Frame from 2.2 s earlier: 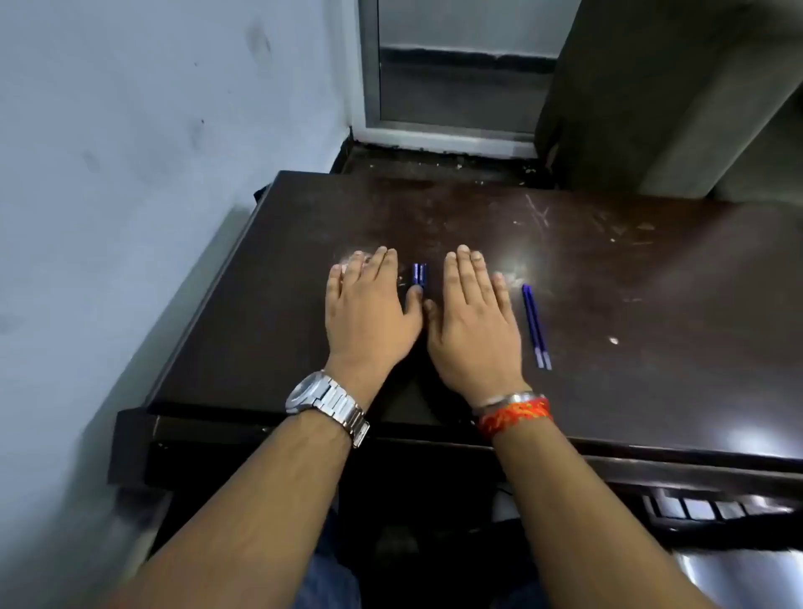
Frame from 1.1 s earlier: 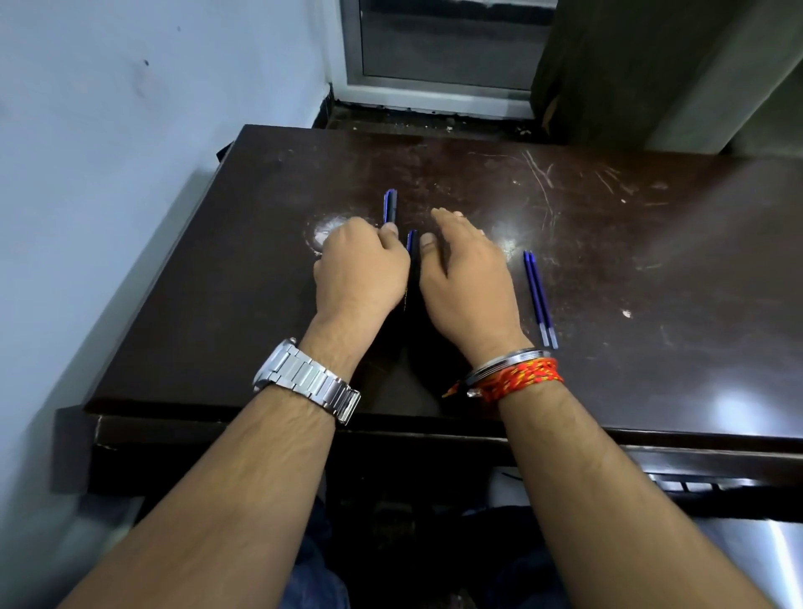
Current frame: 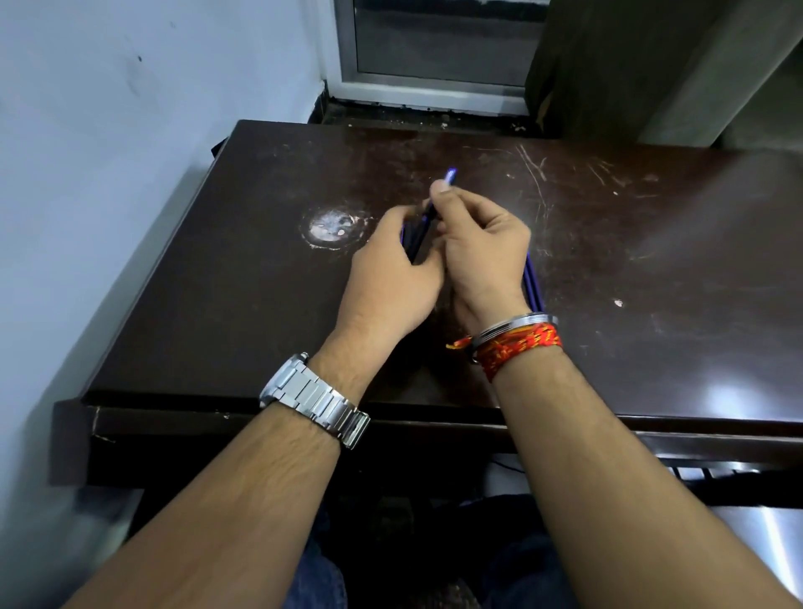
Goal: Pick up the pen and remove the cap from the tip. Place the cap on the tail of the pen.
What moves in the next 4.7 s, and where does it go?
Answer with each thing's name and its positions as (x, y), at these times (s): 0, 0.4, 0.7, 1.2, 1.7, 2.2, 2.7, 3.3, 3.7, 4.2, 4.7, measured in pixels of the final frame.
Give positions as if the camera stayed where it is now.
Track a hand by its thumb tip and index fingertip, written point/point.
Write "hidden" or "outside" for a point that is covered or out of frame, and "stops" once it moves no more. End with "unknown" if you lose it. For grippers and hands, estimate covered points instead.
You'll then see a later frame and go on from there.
black pen barrel: (413, 250) (383, 238) (353, 239) (361, 233) (408, 246) (410, 243) (414, 242) (415, 243) (415, 243) (414, 243) (377, 236)
black pen cap with blue clip: (445, 186) (414, 206) (372, 240) stops
black pen grip with blue tip: hidden (390, 204) (361, 219) (369, 207) (412, 201) (419, 202) (419, 203) (423, 204) (421, 205) (424, 204) (423, 222)
left hand: (442, 233)/(436, 223) (419, 231)/(415, 249) (374, 252)/(361, 260) (379, 239)/(377, 255) (416, 249)/(414, 255) (414, 251)/(420, 253) (421, 249)/(426, 240) (420, 249)/(427, 242) (420, 250)/(427, 249) (419, 252)/(428, 255) (393, 242)/(397, 247)
right hand: (436, 194)/(428, 201) (402, 219)/(400, 223) (426, 210)/(424, 230) (417, 212)/(413, 234) (397, 219)/(410, 221) (407, 205)/(410, 211) (424, 213)/(431, 196) (425, 213)/(426, 198) (421, 201)/(425, 196) (419, 210)/(432, 201) (416, 222)/(428, 219)

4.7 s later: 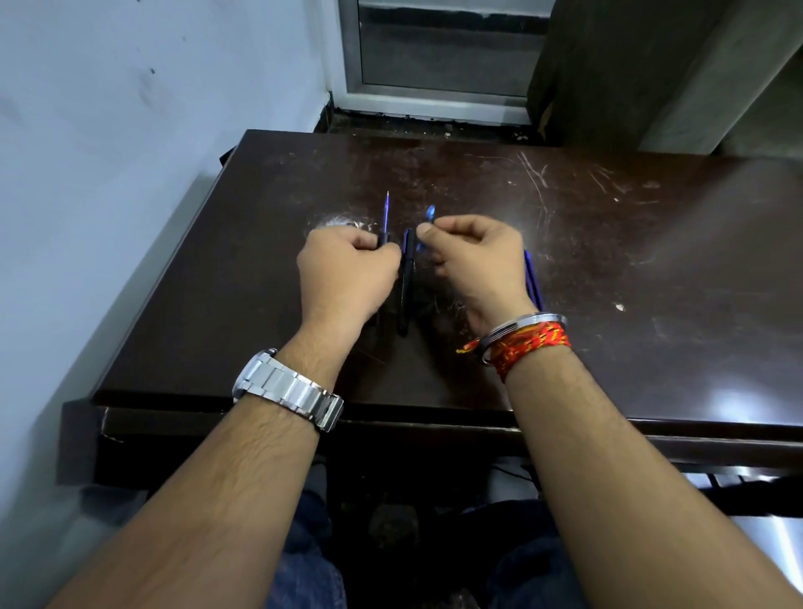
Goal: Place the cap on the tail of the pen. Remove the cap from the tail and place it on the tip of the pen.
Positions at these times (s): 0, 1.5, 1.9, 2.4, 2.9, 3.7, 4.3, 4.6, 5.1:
black pen barrel: (381, 241) hidden (402, 252) (380, 241) (365, 243) (343, 245) (347, 245) (374, 237) (412, 252)
black pen grip with blue tip: (427, 227) hidden hidden hidden (367, 241) (367, 241) (365, 242) (410, 232) (447, 191)
blue ink refill: (385, 216) (417, 215) (445, 210) (416, 248) (386, 272) (397, 279) stops
left hand: (396, 247)/(400, 251) (416, 253)/(411, 245) (411, 261)/(405, 254) (419, 249)/(416, 255) (383, 271)/(370, 279) (355, 262)/(347, 266) (350, 256)/(343, 266) (398, 237)/(396, 267) (410, 253)/(443, 254)
right hand: (419, 227)/(432, 225) (405, 224)/(402, 243) (454, 197)/(450, 203) (419, 226)/(416, 235) (423, 228)/(420, 236) (420, 232)/(421, 238) (416, 237)/(420, 239) (415, 212)/(411, 236) (439, 200)/(436, 196)

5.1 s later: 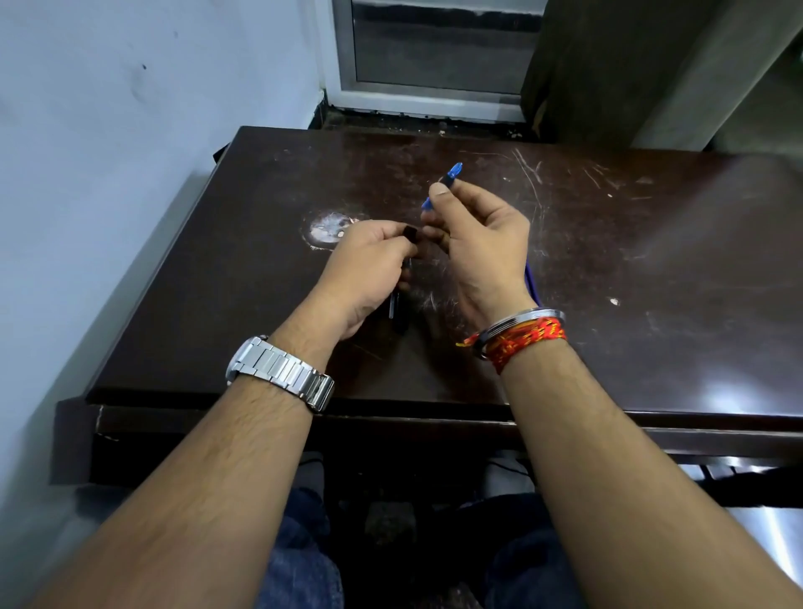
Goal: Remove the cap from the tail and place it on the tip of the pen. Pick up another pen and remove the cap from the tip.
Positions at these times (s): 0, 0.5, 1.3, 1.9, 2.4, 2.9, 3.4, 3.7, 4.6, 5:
black pen barrel: (408, 247) (406, 259) (361, 229) (365, 232) (369, 230) (418, 273) (431, 290) (433, 286) (413, 289) (420, 296)
black pen grip with blue tip: (443, 186) (425, 204) (434, 265) (430, 275) (430, 275) (430, 275) hidden hidden (458, 202) (461, 182)
blue ink refill: (522, 279) (522, 279) (522, 279) (518, 251) (511, 256) (487, 261) (490, 185) (462, 198) (426, 223) (439, 232)
left hand: (406, 249)/(439, 250) (425, 255)/(447, 242) (379, 236)/(392, 245) (383, 236)/(394, 254) (385, 234)/(396, 253) (436, 250)/(431, 237) (447, 273)/(450, 259) (445, 267)/(460, 259) (416, 260)/(434, 258) (425, 274)/(436, 265)
right hand: (434, 195)/(432, 192) (417, 211)/(414, 213) (425, 265)/(440, 275) (515, 266)/(527, 261) (514, 265)/(527, 260) (491, 239)/(488, 238) (501, 169)/(495, 157) (461, 191)/(454, 185) (460, 200)/(452, 199) (464, 183)/(461, 173)

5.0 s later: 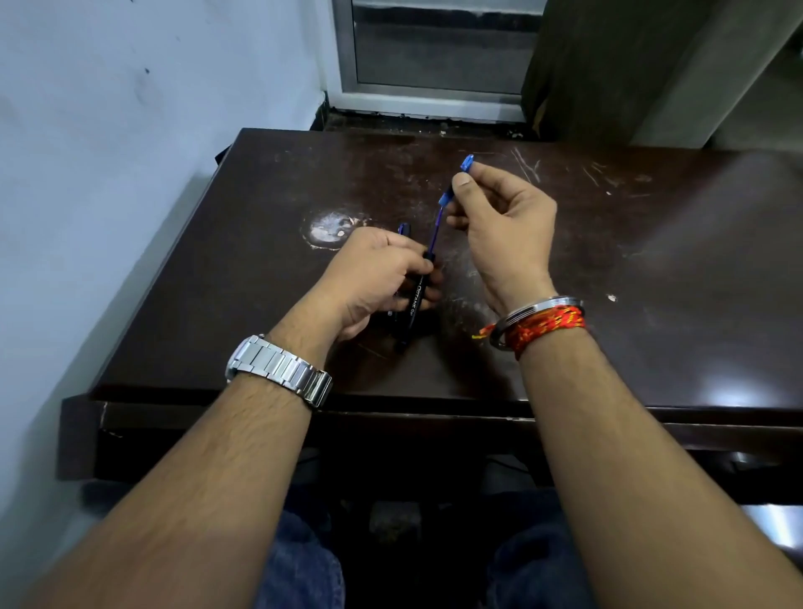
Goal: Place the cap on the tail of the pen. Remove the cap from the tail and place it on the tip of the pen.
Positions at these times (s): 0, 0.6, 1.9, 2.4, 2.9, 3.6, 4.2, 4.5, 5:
black pen grip with blue tip: (457, 180) (425, 207) (422, 210) (415, 210) (415, 210) (426, 206) (430, 225) (416, 230) (405, 241)
left hand: (423, 272)/(434, 263) (417, 262)/(439, 263) (419, 257)/(435, 251) (426, 259)/(432, 251) (434, 256)/(403, 240) (432, 259)/(393, 229) (380, 243)/(383, 243) (376, 205)/(366, 198) (386, 201)/(370, 179)
right hand: (460, 181)/(457, 172) (429, 204)/(423, 200) (408, 220)/(421, 205) (404, 222)/(413, 212) (407, 213)/(413, 209) (412, 208)/(418, 206) (411, 223)/(433, 226) (410, 258)/(415, 239) (410, 271)/(418, 249)

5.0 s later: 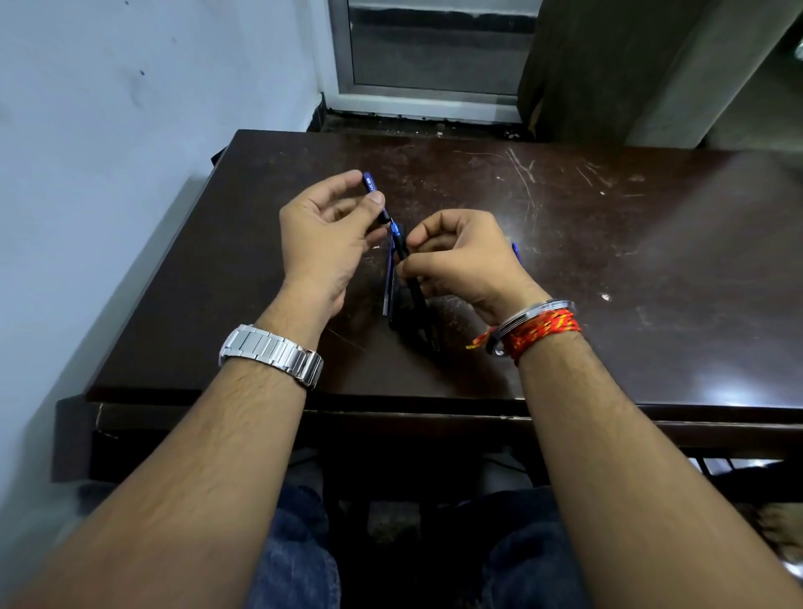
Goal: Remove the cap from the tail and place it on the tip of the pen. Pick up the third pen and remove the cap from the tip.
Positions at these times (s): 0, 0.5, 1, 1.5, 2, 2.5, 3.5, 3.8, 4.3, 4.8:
black pen barrel: (415, 294) (414, 292) (408, 287) (415, 286) (415, 280) (487, 287) hidden hidden hidden hidden
black pen cap with blue clip: (375, 196) (400, 210) (433, 208) (438, 205) (435, 209) (484, 234) hidden hidden hidden hidden
black pen barrel: (394, 295) (394, 295) (394, 295) (394, 295) (394, 295) (394, 295) (394, 295) (398, 274) (409, 283) (422, 279)
black pen cap with blue clip: (397, 237) (397, 237) (397, 237) (397, 237) (397, 237) (397, 237) (397, 237) (398, 242) (418, 230) (433, 216)
left hand: (380, 202)/(365, 179) (402, 217)/(391, 184) (416, 272)/(416, 238) (431, 272)/(407, 210) (431, 271)/(403, 215) (419, 244)/(400, 224) (385, 262)/(387, 277) (408, 278)/(392, 284) (420, 270)/(406, 284) (436, 265)/(421, 271)
right hand: (405, 271)/(412, 249) (402, 263)/(413, 233) (407, 245)/(430, 179) (410, 244)/(436, 170) (406, 243)/(456, 200) (473, 260)/(493, 254) (485, 253)/(501, 252) (441, 253)/(456, 259) (412, 217)/(421, 244) (411, 224)/(416, 241)

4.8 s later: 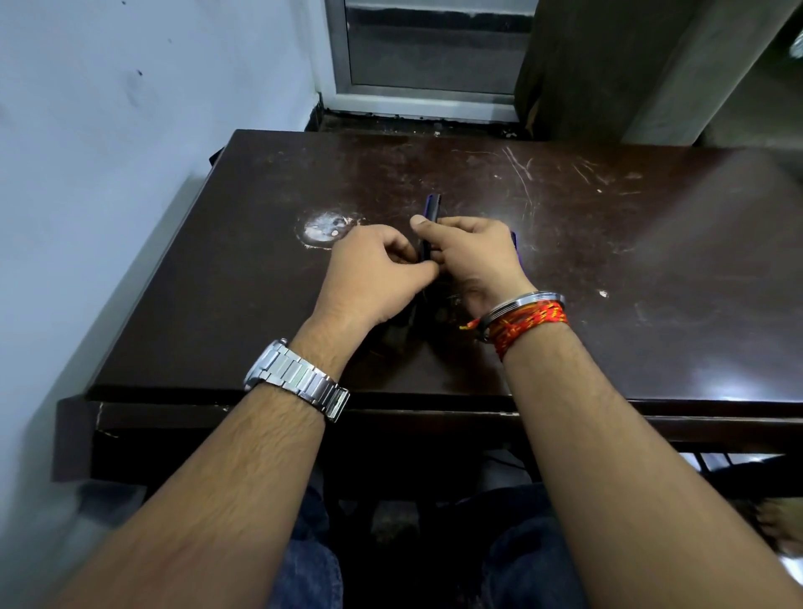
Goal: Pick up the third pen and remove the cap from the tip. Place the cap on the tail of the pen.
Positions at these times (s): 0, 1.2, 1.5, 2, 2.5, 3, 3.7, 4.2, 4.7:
black pen barrel: (420, 276) (371, 236) (389, 271) (409, 252) (411, 251) (410, 247) (412, 247) (410, 250) (411, 284)
black pen cap with blue clip: (430, 213) (439, 256) hidden hidden hidden hidden hidden hidden (439, 262)
black pen grip with blue tip: hidden (378, 210) (392, 217) (415, 212) (419, 212) (416, 209) (418, 212) (419, 210) (435, 198)
left hand: (434, 262)/(419, 268) (379, 239)/(388, 252) (403, 239)/(408, 246) (423, 252)/(417, 251) (420, 247)/(420, 247) (425, 247)/(420, 243) (426, 247)/(423, 246) (420, 249)/(419, 250) (434, 252)/(428, 250)
right hand: (409, 222)/(415, 239) (429, 263)/(447, 268) (430, 224)/(438, 242) (401, 212)/(406, 236) (403, 213)/(415, 204) (410, 204)/(421, 197) (416, 217)/(423, 199) (401, 207)/(420, 211) (436, 203)/(447, 194)

